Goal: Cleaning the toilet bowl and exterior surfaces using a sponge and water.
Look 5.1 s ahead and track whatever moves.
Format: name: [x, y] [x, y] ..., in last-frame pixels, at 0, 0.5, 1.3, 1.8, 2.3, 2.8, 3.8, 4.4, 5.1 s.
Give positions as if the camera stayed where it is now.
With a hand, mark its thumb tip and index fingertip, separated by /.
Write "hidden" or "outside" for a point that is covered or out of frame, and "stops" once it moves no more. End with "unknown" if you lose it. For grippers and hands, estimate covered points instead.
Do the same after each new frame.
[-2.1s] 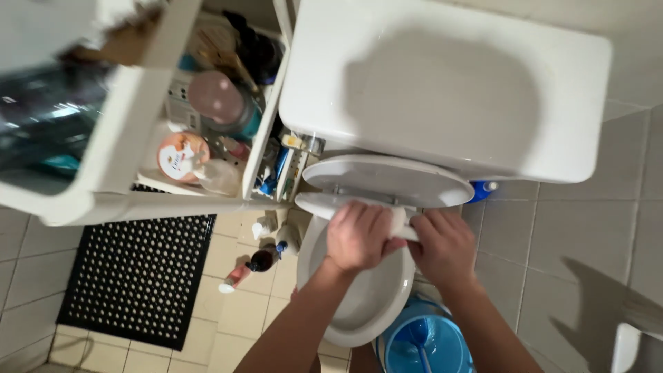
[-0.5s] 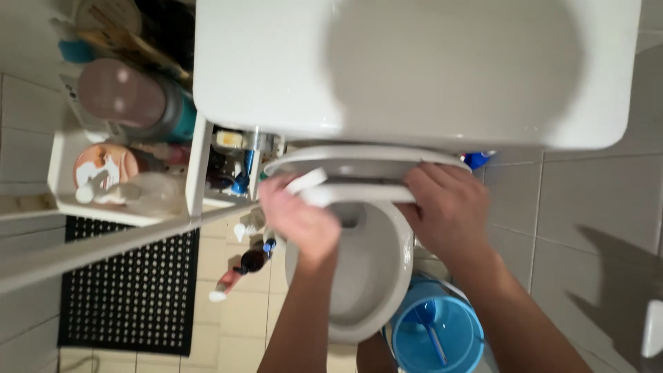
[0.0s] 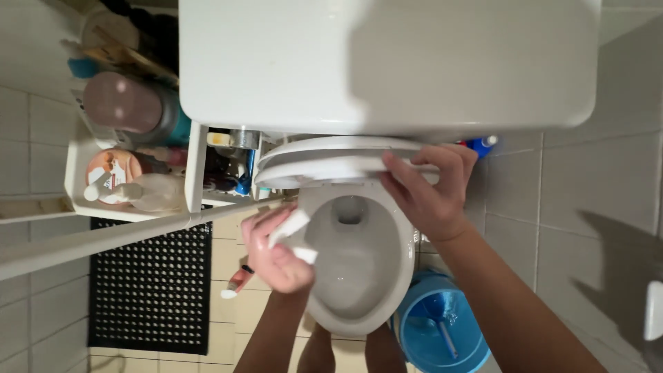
white sponge: [293, 234] [348, 281] [365, 298] [340, 324] [347, 357] hidden hidden hidden hidden
blue water dipper: [432, 309] [432, 309] [437, 293] [444, 293] [423, 343] [366, 343] [378, 307] [379, 296] [374, 284]
white toilet seat: [347, 170] [353, 149] stops
left hand: [283, 250]/[293, 214] [338, 263]/[355, 262] [366, 298]/[370, 277] [339, 315]/[346, 299] [343, 347]/[331, 315] [329, 298]/[343, 297] [332, 282]/[341, 291] [336, 266]/[345, 278] [355, 284]/[360, 280]
right hand: [384, 170]/[388, 156] [481, 332]/[485, 330] [433, 314]/[428, 316] [451, 313]/[446, 326] outside outside outside/[403, 368] outside/[403, 366] outside/[399, 365]

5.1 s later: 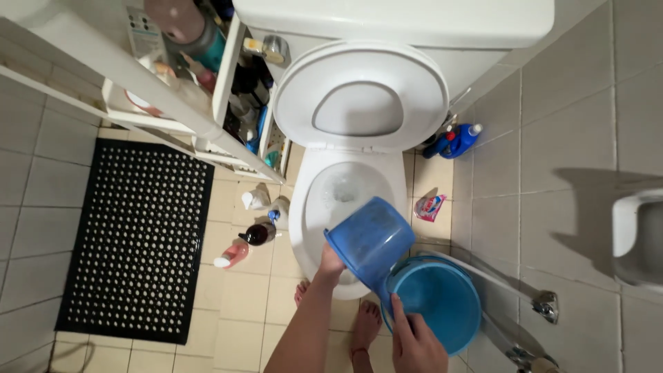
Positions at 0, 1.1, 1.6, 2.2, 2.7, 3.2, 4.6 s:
white sponge: hidden [299, 260] [265, 292] [294, 293] [335, 293] [291, 198] hidden
blue water dipper: [370, 240] [426, 308] [434, 311] [409, 302] stops
left hand: [350, 245]/[355, 242] [304, 250]/[312, 261] [265, 286]/[259, 277] [294, 297]/[285, 285] [299, 295]/[296, 287] [269, 307]/[273, 305] [267, 316]/[270, 313]
right hand: [395, 326]/[393, 297] [435, 325]/[434, 326] [456, 336]/[452, 338] [405, 320]/[405, 314] [337, 279]/[342, 285] [299, 204]/[289, 189] [315, 298]/[315, 286]

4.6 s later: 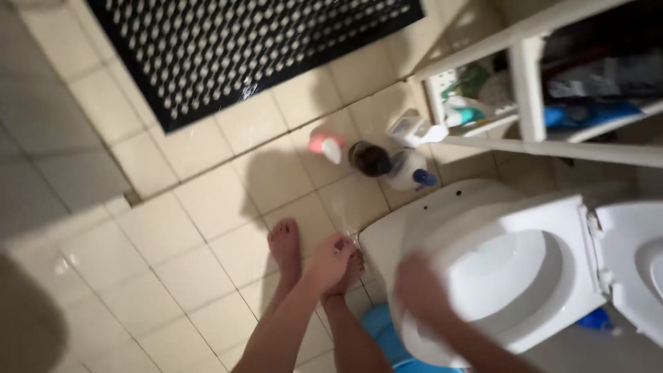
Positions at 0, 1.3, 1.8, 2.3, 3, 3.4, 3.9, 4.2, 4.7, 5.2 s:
white sponge: hidden [509, 320] [496, 319] [482, 317] [474, 319] [470, 321] [444, 308] [395, 264] [381, 238] hidden
left hand: [349, 240]/[349, 237] [454, 242]/[448, 221] [449, 247]/[447, 219] [443, 241]/[442, 213] [446, 243]/[445, 215] [448, 234]/[447, 207] [446, 230]/[446, 205] [446, 235]/[446, 210] [449, 245]/[445, 214] [444, 238]/[437, 207]
right hand: [406, 284]/[412, 270] [503, 317]/[501, 303] [520, 310]/[512, 289] [475, 312]/[490, 313] [473, 326]/[490, 336] [457, 317]/[470, 321] [441, 313]/[447, 306] [389, 266]/[388, 258] [367, 232]/[373, 221] [369, 229]/[390, 219]

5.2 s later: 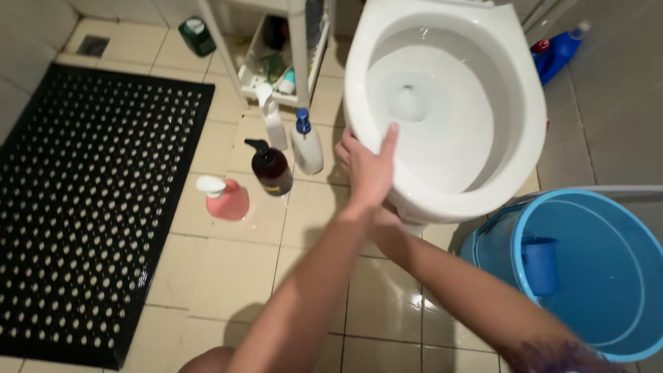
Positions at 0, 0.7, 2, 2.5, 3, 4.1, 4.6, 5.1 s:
white sponge: hidden hidden [342, 137] [351, 81] [359, 34] hidden [528, 67] [541, 80]
left hand: [380, 137]/[345, 131] [322, 170]/[329, 172] [357, 129]/[337, 124] [366, 97]/[352, 89] [366, 33]/[357, 18] [392, 132]/[384, 102] [374, 121]/[344, 91] [370, 121]/[338, 90]
right hand: [364, 232]/[364, 202] [402, 231]/[381, 210] [425, 181]/[423, 133] [435, 188]/[429, 138] [438, 186]/[435, 142] [480, 183]/[522, 158] [496, 86]/[527, 57] [508, 101]/[535, 70]

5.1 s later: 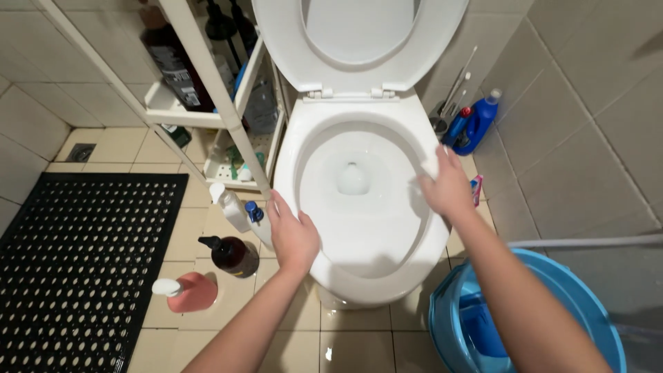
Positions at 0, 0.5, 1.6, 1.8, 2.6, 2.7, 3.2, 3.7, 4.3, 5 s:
white sponge: [445, 151] [317, 98] [331, 100] [333, 100] [316, 94] [316, 97] [322, 113] [376, 73] [359, 84] [372, 93]
right hand: [423, 172]/[440, 144] [333, 101]/[317, 81] [356, 99]/[356, 97] [348, 101]/[339, 89] [326, 98]/[319, 82] [328, 99]/[326, 91] [328, 101]/[314, 98] [392, 83]/[374, 59] [368, 94]/[367, 84] [376, 103]/[381, 94]

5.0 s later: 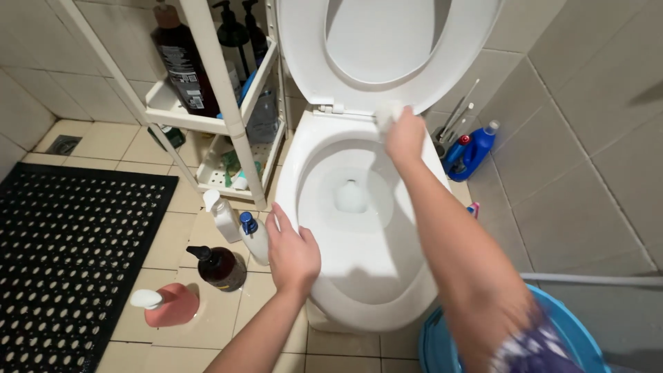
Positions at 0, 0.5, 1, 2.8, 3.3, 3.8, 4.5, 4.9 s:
white sponge: [387, 115] [432, 86] [417, 153] outside hidden hidden hidden outside
blue water dipper: [471, 328] [471, 328] [471, 328] outside outside outside outside outside
left hand: [301, 225]/[271, 200] [302, 221]/[273, 196] [301, 226]/[274, 200] outside outside outside outside outside
right hand: [390, 125]/[396, 117] [428, 99]/[432, 79] [420, 155]/[415, 144] outside unknown

